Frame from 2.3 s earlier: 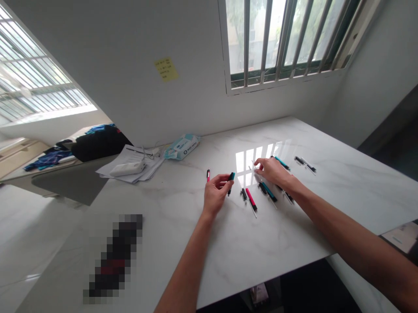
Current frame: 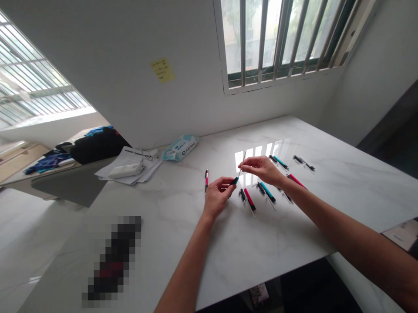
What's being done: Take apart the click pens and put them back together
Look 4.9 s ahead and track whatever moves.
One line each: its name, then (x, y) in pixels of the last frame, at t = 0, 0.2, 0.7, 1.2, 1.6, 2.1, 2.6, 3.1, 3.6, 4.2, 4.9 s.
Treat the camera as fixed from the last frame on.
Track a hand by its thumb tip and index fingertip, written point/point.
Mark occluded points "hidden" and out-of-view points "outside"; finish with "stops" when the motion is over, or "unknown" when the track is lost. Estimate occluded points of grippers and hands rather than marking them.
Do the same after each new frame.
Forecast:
thin pen refill: (242, 163) (242, 163) (232, 167) (233, 167) (237, 168) (239, 171) (239, 172) (240, 173) (240, 173) (237, 171) (234, 169)
black pen grip section: hidden hidden hidden hidden hidden (228, 182) (228, 182) (230, 182) (231, 182) (232, 182) (247, 161)
right hand: (241, 168)/(239, 170) (240, 169)/(238, 170) (249, 182)/(247, 181) (253, 184)/(253, 186) (247, 171)/(246, 171) (246, 166)/(248, 163) (247, 165)/(246, 158) (245, 168)/(245, 160) (244, 171)/(242, 164) (240, 182)/(239, 174) (250, 160)/(249, 157)

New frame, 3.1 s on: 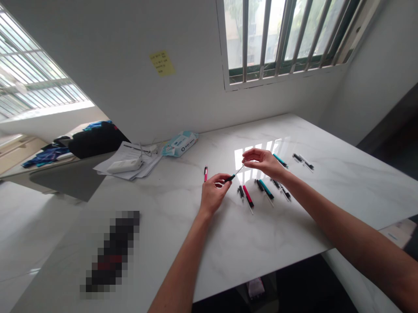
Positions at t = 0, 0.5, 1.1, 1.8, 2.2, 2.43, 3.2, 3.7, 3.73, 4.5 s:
teal click pen (barrel): (231, 178) (231, 178) (233, 178) (228, 175) (222, 177) (222, 177) (227, 178) stops
thin pen refill: (239, 170) (239, 170) (236, 168) (233, 166) (231, 167) (232, 167) hidden hidden hidden hidden
black pen grip section: (229, 179) (230, 179) (231, 179) (247, 158) (242, 160) (244, 160) (237, 170) (237, 174) stops
left hand: (232, 181)/(233, 178) (232, 181)/(233, 178) (236, 181)/(234, 178) (230, 179)/(229, 174) (224, 179)/(225, 173) (224, 179)/(226, 174) (228, 181)/(230, 175) stops
right hand: (244, 164)/(244, 157) (243, 168)/(242, 161) (238, 179)/(237, 171) (249, 157)/(248, 154) (245, 160)/(245, 159) (247, 160)/(245, 158) (243, 169)/(239, 167) (242, 172)/(241, 174) stops

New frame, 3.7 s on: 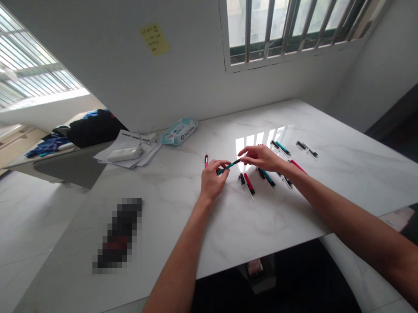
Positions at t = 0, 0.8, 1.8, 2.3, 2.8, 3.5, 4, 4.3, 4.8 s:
teal click pen (barrel): (226, 168) (227, 168) (228, 168) (229, 168) (229, 166) (224, 167) (229, 160) (220, 161) (208, 163)
black pen grip section: (237, 161) (237, 162) (238, 163) (237, 162) (234, 164) (235, 164) (237, 163) (227, 165) (219, 171)
left hand: (228, 169)/(232, 164) (228, 169)/(233, 164) (230, 170)/(234, 165) (231, 169)/(233, 164) (225, 165)/(225, 159) (212, 160)/(215, 155) (201, 168)/(204, 168) (206, 173)/(207, 171) (204, 171)/(205, 169)
right hand: (242, 160)/(240, 160) (241, 162)/(242, 161) (240, 160)/(244, 162) (240, 159)/(242, 160) (238, 162)/(237, 162) (240, 164)/(239, 164) (240, 164)/(237, 163) (229, 167)/(225, 160) (213, 174)/(213, 167)

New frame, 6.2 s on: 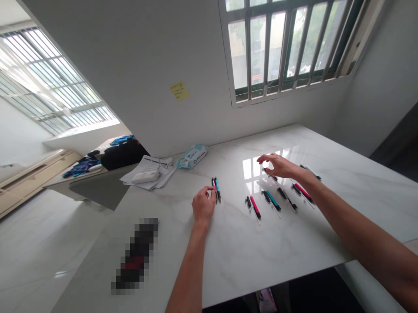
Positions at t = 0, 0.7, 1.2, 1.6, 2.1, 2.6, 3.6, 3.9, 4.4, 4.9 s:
black pen grip section: (266, 170) (266, 169) (255, 171) (238, 180) (232, 186) (236, 188) (240, 190) (240, 190) (241, 190) (238, 184)
left hand: (212, 191)/(214, 191) (218, 189)/(220, 189) (239, 182)/(237, 180) (243, 182)/(239, 179) (235, 187)/(233, 186) (239, 188)/(238, 187) (243, 189)/(242, 189) (245, 189)/(243, 189) (247, 191)/(245, 190) (244, 186)/(241, 184)
right hand: (267, 171)/(257, 164) (272, 174)/(261, 166) (259, 178)/(249, 168) (250, 181)/(240, 172) (264, 167)/(260, 166) (247, 183)/(247, 180) (246, 188)/(244, 187) (246, 187)/(245, 187) (247, 188)/(248, 191) (244, 186)/(249, 194)

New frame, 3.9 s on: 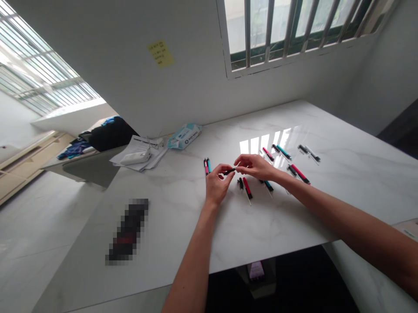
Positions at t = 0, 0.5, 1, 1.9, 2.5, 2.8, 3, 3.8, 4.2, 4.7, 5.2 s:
black pen grip section: (229, 171) (230, 172) (226, 165) (224, 164) (225, 163) (222, 163) (224, 163) (232, 168) stops
red pen barrel: (268, 154) (268, 154) (268, 154) (266, 153) (233, 168) (231, 168) (231, 169) (236, 167) stops
right hand: (236, 169)/(236, 169) (237, 170)/(239, 173) (234, 167)/(239, 175) (265, 151)/(264, 147) (232, 171)/(234, 170) (254, 153)/(253, 153) (263, 154)/(262, 151) (240, 165)/(239, 163) (241, 166)/(239, 165) (242, 169)/(240, 166) (264, 157)/(267, 156)

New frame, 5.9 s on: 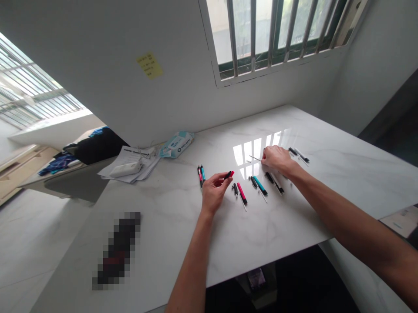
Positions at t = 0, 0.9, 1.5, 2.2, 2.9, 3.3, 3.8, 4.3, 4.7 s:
black pen grip section: (227, 176) (227, 175) (211, 170) (212, 170) (219, 173) (221, 175) (222, 175) (226, 175) (232, 165)
red pen barrel: (231, 175) (231, 175) (217, 173) (218, 173) (221, 172) (225, 173) (225, 173) (229, 174) (229, 176)
thin pen refill: (257, 159) (238, 156) (208, 160) (210, 158) (227, 162) (231, 164) (232, 164) (234, 166) hidden
left hand: (233, 178)/(231, 174) (233, 178)/(232, 175) (218, 172)/(216, 168) (219, 171)/(216, 168) (224, 173)/(221, 171) (227, 175)/(225, 173) (228, 175)/(226, 173) (231, 176)/(230, 173) (233, 177)/(232, 175)
right hand: (263, 162)/(264, 160) (235, 166)/(235, 165) (236, 179)/(234, 182) (235, 178)/(234, 182) (234, 169)/(232, 171) (239, 155)/(239, 153) (237, 159)/(237, 154) (232, 176)/(229, 169) (234, 166)/(233, 163)

